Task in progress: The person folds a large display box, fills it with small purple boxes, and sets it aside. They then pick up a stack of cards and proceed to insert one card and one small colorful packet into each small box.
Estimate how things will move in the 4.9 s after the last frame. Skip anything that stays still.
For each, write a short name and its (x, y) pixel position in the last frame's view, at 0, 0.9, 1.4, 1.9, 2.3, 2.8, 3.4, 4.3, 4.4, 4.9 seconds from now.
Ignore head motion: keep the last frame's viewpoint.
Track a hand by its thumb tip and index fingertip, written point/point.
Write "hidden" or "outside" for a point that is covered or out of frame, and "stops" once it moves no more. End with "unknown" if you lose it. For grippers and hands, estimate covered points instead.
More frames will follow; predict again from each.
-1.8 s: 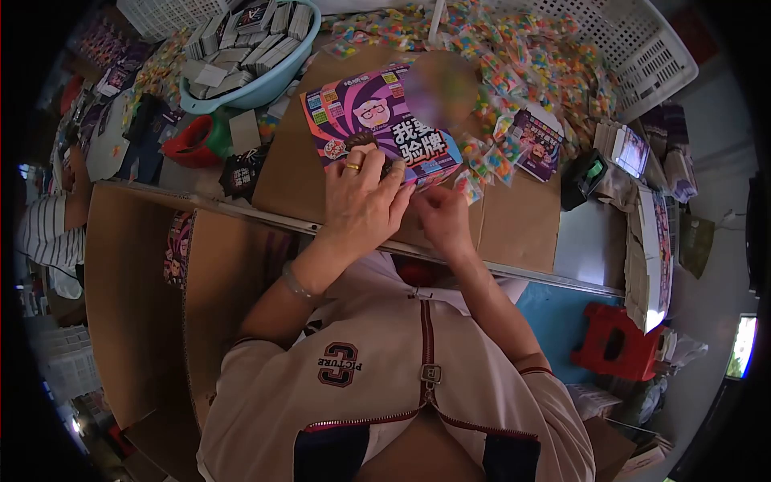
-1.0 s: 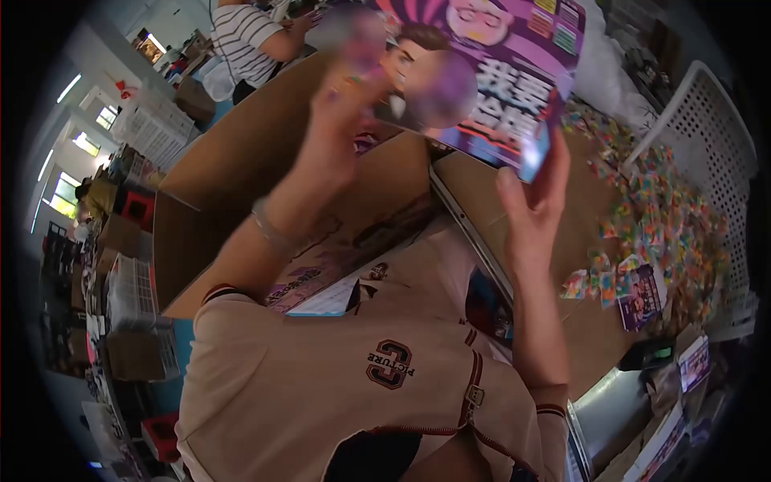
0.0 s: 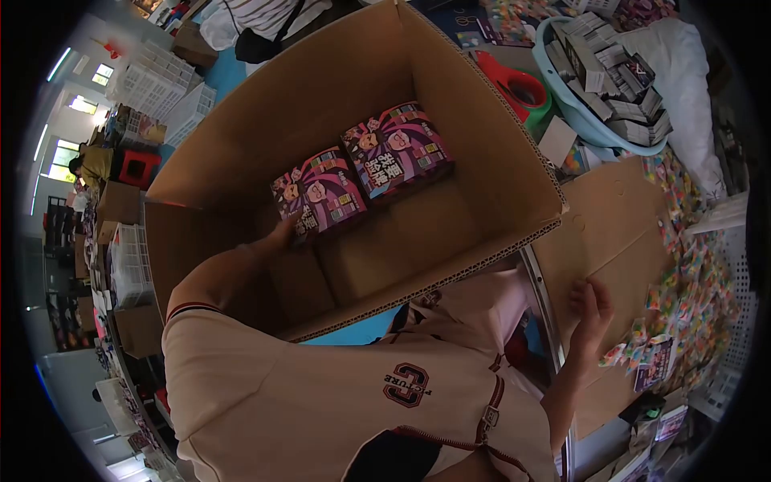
large purple display box: (318, 195) (352, 202) stops
stack of black cards: hidden hidden (589, 61) (668, 265) (661, 302) (643, 340) (647, 338) (651, 284) (651, 274) (651, 258)
left hand: (300, 212)/(311, 218) (615, 48)/(572, 19) (599, 66)/(576, 31) (673, 277)/(676, 231) (655, 313)/(662, 280) (640, 314)/(641, 321) (644, 329)/(641, 326) (644, 169)/(631, 130) (636, 214)/(636, 190) (632, 254)/(656, 244)
right hand: (587, 285)/(585, 278) (591, 263)/(596, 261) (628, 325)/(638, 312) (660, 227)/(675, 212) (642, 303)/(650, 293) (657, 343)/(652, 320) (663, 344)/(658, 316) (661, 287)/(654, 279) (661, 281)/(657, 270) (647, 268)/(635, 264)

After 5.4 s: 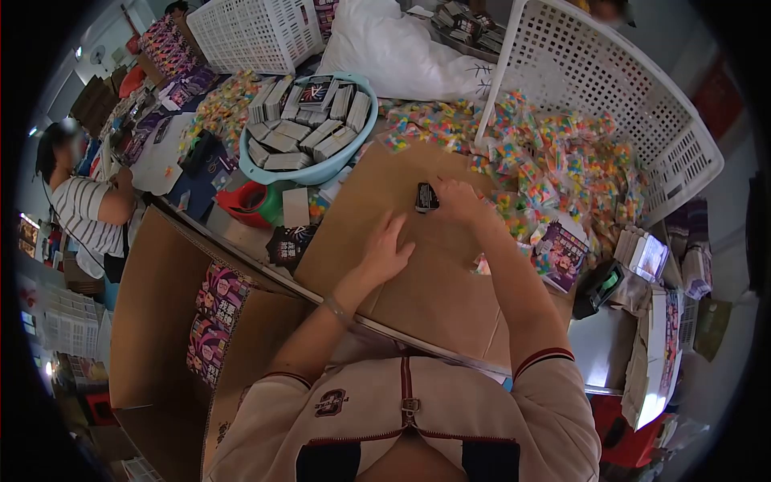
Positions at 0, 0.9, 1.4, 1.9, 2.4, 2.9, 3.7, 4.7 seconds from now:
stack of black cards: (429, 196) (439, 166) (442, 159) (440, 170) (437, 174) (434, 177) (432, 185) (432, 186)
left hand: (410, 244)/(402, 212) (409, 283)/(409, 260) (411, 283)/(409, 260) (410, 282)/(409, 259) (411, 284)/(410, 261) (441, 235)/(436, 200) (442, 232)/(431, 200) (436, 228)/(426, 196)
right hand: (432, 215)/(431, 182) (453, 183)/(442, 148) (443, 173)/(443, 141) (437, 168)/(447, 145) (435, 179)/(441, 156) (436, 165)/(456, 144) (431, 177)/(448, 160) (432, 191)/(446, 170)

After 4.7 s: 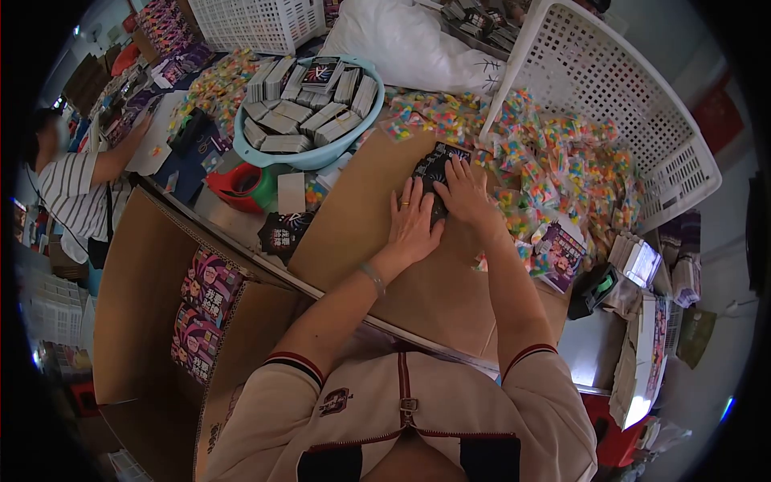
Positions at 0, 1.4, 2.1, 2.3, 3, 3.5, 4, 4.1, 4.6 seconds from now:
stack of black cards: (436, 178) (426, 197) (422, 201) (421, 200) (416, 204) (417, 203) (415, 211) (417, 212) (412, 215)
left hand: (439, 221)/(431, 189) (417, 268)/(403, 230) (413, 276)/(400, 240) (412, 276)/(400, 240) unknown

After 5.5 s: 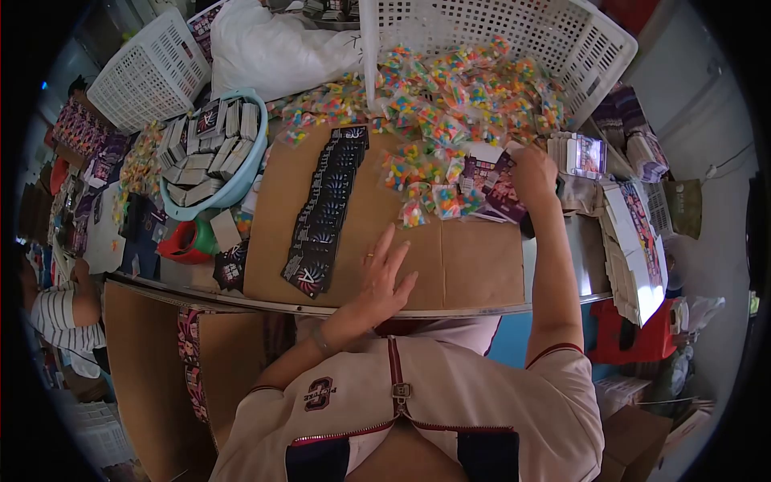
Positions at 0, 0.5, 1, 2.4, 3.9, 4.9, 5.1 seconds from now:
small purple box: (504, 184) (407, 301) (382, 331) (381, 340) (261, 277) (292, 264) (292, 272)
small colorful candy packet: hidden hidden hidden hidden (364, 264) (324, 292) (327, 293)
left hand: (412, 278)/(406, 245) (396, 292)/(390, 267) (361, 313)/(368, 303) (364, 323)/(370, 314) (279, 278)/(236, 264) (300, 279)/(286, 232) (299, 291)/(286, 241)
right hand: (507, 170)/(515, 166) (402, 284)/(401, 280) (403, 316)/(403, 315) (406, 328)/(397, 315) (364, 266)/(369, 261) (324, 295)/(325, 289) (324, 296)/(323, 289)

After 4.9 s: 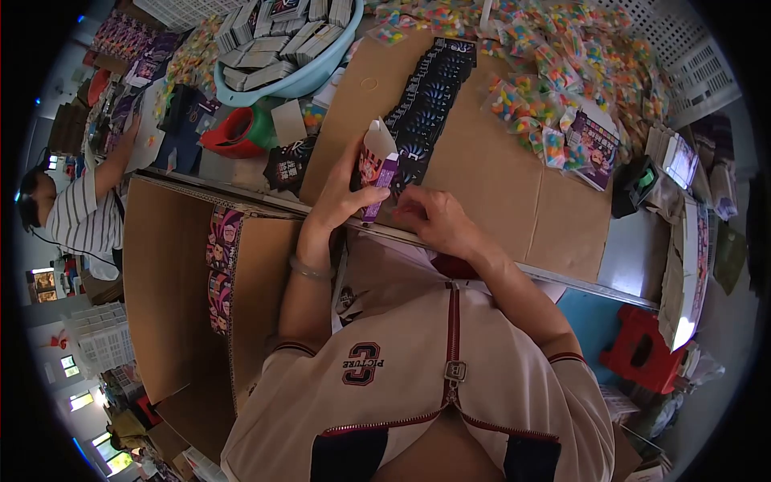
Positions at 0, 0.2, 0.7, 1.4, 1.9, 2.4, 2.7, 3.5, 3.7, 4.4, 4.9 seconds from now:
small purple box: (376, 171) (374, 180) (337, 193) (338, 201) (331, 204) (458, 211) (473, 210) (468, 215) (470, 213) (476, 228) (480, 226)
small colorful candy packet: (404, 212) (406, 214) (386, 186) (380, 187) (368, 189) (539, 174) (530, 192) hidden hidden hidden hidden
single black card: hidden hidden (370, 172) (364, 171) (359, 172) (509, 158) (505, 191) (479, 209) (472, 210) hidden hidden
left hand: (386, 191)/(373, 132) (382, 205)/(372, 142) (348, 213)/(334, 158) (353, 223)/(324, 166) (350, 234)/(322, 168) (479, 230)/(436, 176) (486, 231)/(444, 178) (488, 232)/(436, 180) (489, 233)/(438, 182) (447, 216)/(452, 204) (462, 227)/(466, 203)
right hand: (403, 216)/(405, 208) (402, 217)/(403, 209) (382, 187)/(387, 162) (378, 189)/(404, 159) (364, 190)/(375, 162) (542, 180)/(547, 160) (541, 200)/(535, 174) (498, 230)/(504, 204) (486, 230)/(491, 209) (497, 238)/(499, 226) (496, 237)/(498, 215)

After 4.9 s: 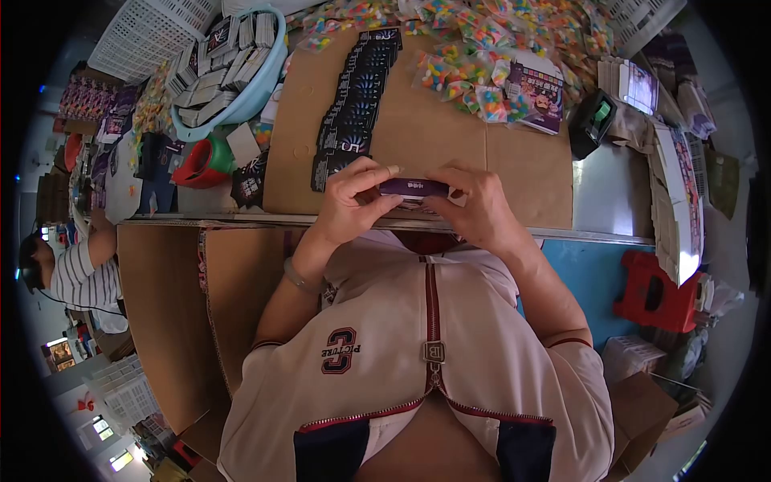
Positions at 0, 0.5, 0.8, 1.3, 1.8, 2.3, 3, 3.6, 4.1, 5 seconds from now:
small purple box: (413, 192) (411, 196) (419, 198) (513, 180) (634, 204) (639, 212) stops
small purple box: (535, 93) (535, 93) (535, 93) (535, 93) (535, 93) (534, 95) (521, 151) (458, 188) (456, 176) (435, 227)
left hand: (399, 198)/(395, 174) (394, 195)/(400, 183) (401, 206)/(407, 188) (492, 184)/(498, 171) (465, 179)/(465, 171) (502, 192)/(505, 170) (499, 163)/(499, 117) (425, 183)/(411, 162) (443, 184)/(419, 153) (409, 208)/(408, 184)
right hand: (436, 199)/(431, 177) (432, 199)/(423, 186) (442, 210)/(433, 192) (499, 205)/(513, 165) (632, 208)/(642, 194) (532, 102)/(541, 75) (523, 159)/(525, 151) (475, 187)/(485, 171) (446, 174)/(444, 141) (455, 216)/(465, 194)

